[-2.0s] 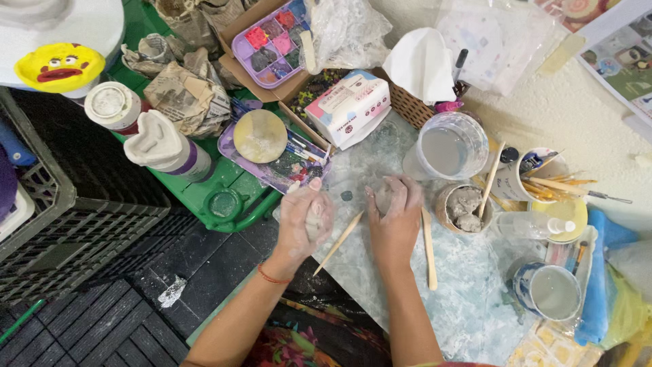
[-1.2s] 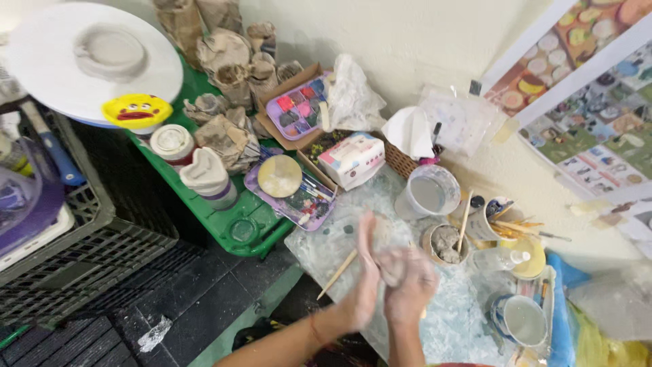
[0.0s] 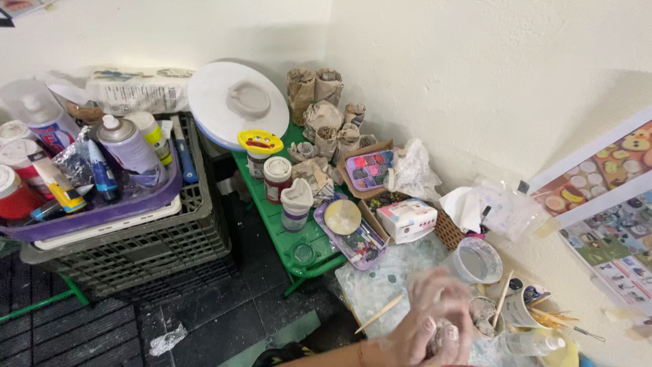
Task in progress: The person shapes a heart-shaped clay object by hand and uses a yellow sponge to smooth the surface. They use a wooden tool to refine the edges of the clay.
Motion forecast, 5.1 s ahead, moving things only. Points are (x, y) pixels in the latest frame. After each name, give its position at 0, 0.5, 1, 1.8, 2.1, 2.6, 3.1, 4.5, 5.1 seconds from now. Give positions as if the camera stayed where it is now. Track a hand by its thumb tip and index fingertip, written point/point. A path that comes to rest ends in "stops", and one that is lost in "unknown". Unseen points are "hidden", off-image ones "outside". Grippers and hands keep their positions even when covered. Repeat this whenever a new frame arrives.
heart-shaped clay dish: (296, 196) (296, 196) (296, 196) (296, 196) (296, 196) (298, 191) (388, 284) outside outside
elongated lump of gray clay: (440, 334) (427, 322) (417, 312) (409, 267) (406, 255) stops
flat wooden modeling knife: (453, 326) (453, 326) (453, 326) (453, 326) (453, 326) (453, 326) (453, 326) (474, 361) (467, 359)
left hand: (459, 332)/(433, 322) (409, 285)/(453, 293) (412, 294)/(419, 310) (351, 236)/(341, 213) (314, 214)/(279, 182) (310, 209)/(283, 184) (386, 308)/(385, 264) outside/(460, 363) outside/(465, 348)
right hand: (449, 316)/(451, 300) (470, 315)/(458, 316) (411, 301)/(440, 276) (418, 251)/(422, 240) (360, 227)/(360, 213) (318, 208)/(320, 185) (402, 289)/(399, 271) outside outside

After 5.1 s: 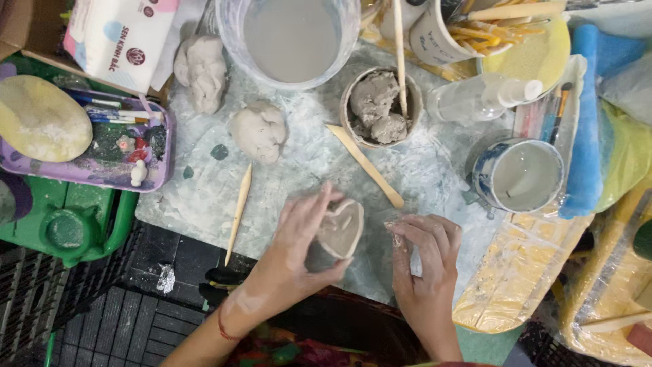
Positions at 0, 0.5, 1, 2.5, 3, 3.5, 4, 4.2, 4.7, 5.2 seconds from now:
heart-shaped clay dish: (340, 229) (361, 238) (366, 235) (374, 237) (376, 239) (380, 239) (378, 238) (371, 237) (371, 233) (374, 231)
round yellow sponge: (530, 53) (530, 53) (530, 53) (530, 53) (528, 75) (648, 80) outside (573, 257) (501, 206) (510, 209)
left hand: (357, 267)/(333, 187) (372, 269)/(369, 209) (369, 267)/(364, 207) (370, 264)/(377, 221) (371, 267)/(383, 224) (375, 267)/(385, 219) (374, 265)/(381, 213) (367, 264)/(374, 212) (369, 260)/(376, 207) (374, 258)/(381, 208)
right hand: (396, 240)/(398, 226) (456, 239)/(451, 244) (533, 212)/(534, 192) (533, 114)/(563, 72) (516, 79)/(569, 49) (617, 93)/outside outside (531, 257)/(562, 234) (491, 230)/(507, 198) (497, 217)/(505, 197)

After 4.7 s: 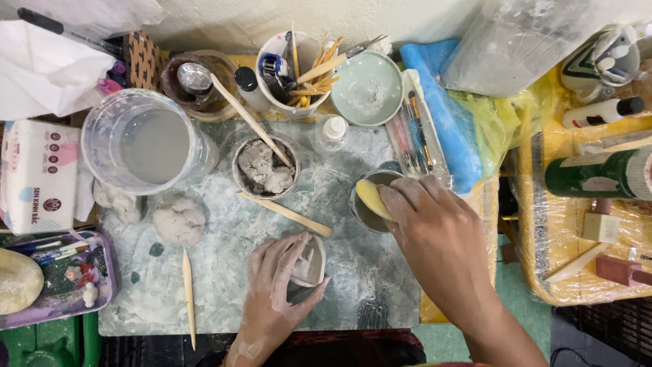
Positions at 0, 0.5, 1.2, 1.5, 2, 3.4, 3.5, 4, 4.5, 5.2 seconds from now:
heart-shaped clay dish: (307, 262) (307, 260) (307, 263) (290, 268) (268, 303) (285, 293) (284, 308) (288, 306) (278, 279) (272, 285)
round yellow sponge: (377, 200) (392, 198) (406, 192) (415, 249) (299, 313) (308, 329) (320, 292) (320, 286) (297, 327) (291, 326)
left hand: (324, 286)/(304, 237) (325, 283)/(307, 237) (325, 284)/(309, 240) (314, 290)/(271, 231) (266, 326)/(235, 248) (268, 338)/(291, 266) (280, 327)/(292, 267) (275, 331)/(295, 268) (250, 308)/(276, 257) (256, 284)/(273, 269)
right hand: (390, 220)/(386, 190) (395, 207)/(392, 188) (416, 187)/(414, 173) (426, 250)/(435, 231) (288, 324)/(288, 300) (294, 330)/(289, 329) (307, 301)/(303, 292) (315, 291)/(304, 279) (286, 339)/(276, 331) (295, 339)/(286, 326)

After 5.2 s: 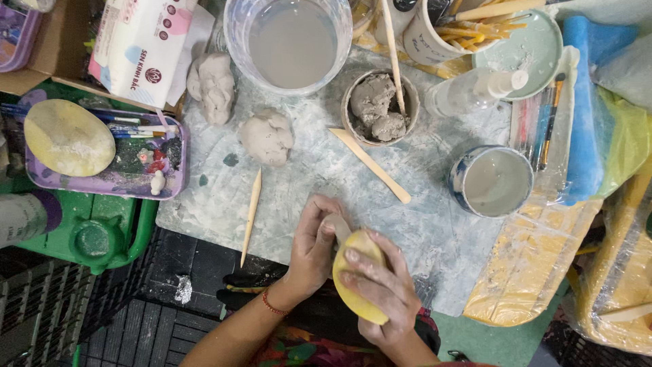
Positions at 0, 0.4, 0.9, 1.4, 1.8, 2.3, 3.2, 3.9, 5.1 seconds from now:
heart-shaped clay dish: (337, 230) (341, 238) (330, 228) (335, 228) (339, 227) (316, 234) (312, 224) (325, 234) (340, 232)
round yellow sponge: (362, 276) (400, 291) (362, 282) (341, 234) (365, 269) (394, 278) (366, 292) (344, 252) (376, 256)
left hand: (327, 224)/(339, 215) (324, 217)/(335, 209) (313, 221)/(322, 211) (323, 242)/(330, 212) (321, 221)/(336, 214) (295, 207)/(327, 216) (294, 193)/(326, 204) (319, 222)/(377, 200) (349, 213)/(343, 208)
right hand: (356, 289)/(347, 273) (374, 306)/(365, 287) (350, 295)/(345, 277) (323, 259)/(330, 221) (350, 275)/(358, 247) (382, 284)/(394, 256) (346, 304)/(363, 263) (341, 259)/(340, 243) (355, 264)/(380, 239)

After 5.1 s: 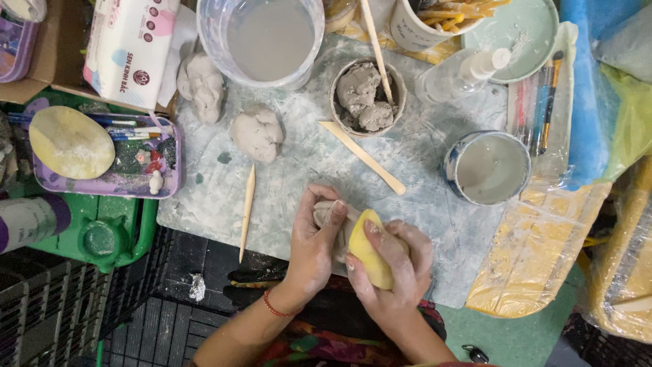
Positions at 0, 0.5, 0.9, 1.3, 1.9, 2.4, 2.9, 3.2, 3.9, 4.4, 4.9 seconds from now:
heart-shaped clay dish: (336, 224) (341, 233) (336, 226) (336, 233) (341, 232) (345, 249) (358, 244) (354, 233) (343, 237) (346, 227) (347, 231)
round yellow sponge: (372, 248) (400, 261) (366, 248) (378, 283) (343, 277) (381, 248) (381, 259) (357, 271) (371, 256) (364, 261) (400, 276)
left hand: (345, 204)/(339, 199) (344, 215)/(327, 203) (332, 199)/(323, 193) (324, 200)/(321, 198) (331, 194)/(325, 199) (348, 220)/(334, 216) (351, 210)/(348, 220) (337, 194)/(341, 203) (335, 205)/(328, 209) (326, 202)/(333, 204) (323, 204)/(318, 207)
right hand: (351, 256)/(375, 231) (380, 258)/(397, 244) (355, 249)/(368, 234) (367, 281)/(378, 272) (329, 274)/(344, 274) (368, 241)/(384, 241) (370, 256)/(381, 257) (341, 271)/(351, 273) (357, 255)/(373, 233) (345, 264)/(371, 243) (363, 290)/(406, 256)

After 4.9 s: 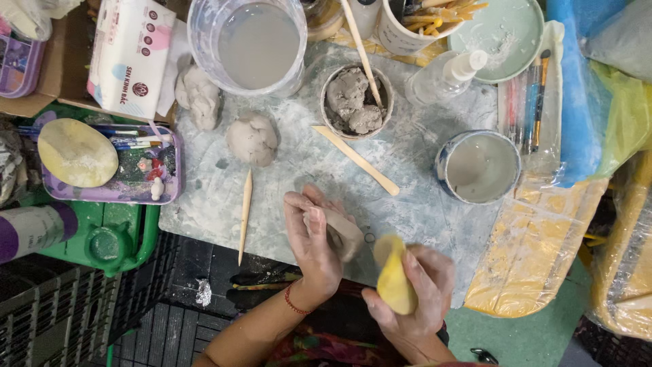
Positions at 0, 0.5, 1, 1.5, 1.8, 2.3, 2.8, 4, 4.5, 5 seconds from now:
heart-shaped clay dish: (341, 232) (332, 228) (326, 224) (354, 230) (361, 224) (361, 226) (358, 224) hidden (348, 229) hidden
round yellow sponge: (394, 275) (359, 256) (344, 270) (388, 256) (412, 234) (474, 189) (474, 234) (373, 247) (385, 286) (353, 242)
left hand: (317, 207)/(314, 210) (322, 221)/(314, 218) (304, 209)/(304, 205) (323, 204)/(350, 185) (341, 219)/(352, 211) (342, 202)/(356, 201) (339, 198)/(362, 193) (341, 211)/(352, 212) (320, 201)/(337, 200) (315, 207)/(333, 205)
right hand: (359, 290)/(401, 256) (354, 266)/(365, 232) (342, 282)/(347, 255) (354, 262)/(395, 225) (393, 241)/(414, 209) (462, 184)/(471, 175) (532, 226)/(469, 215) (364, 261)/(358, 234) (387, 306)/(381, 275) (352, 258)/(344, 222)

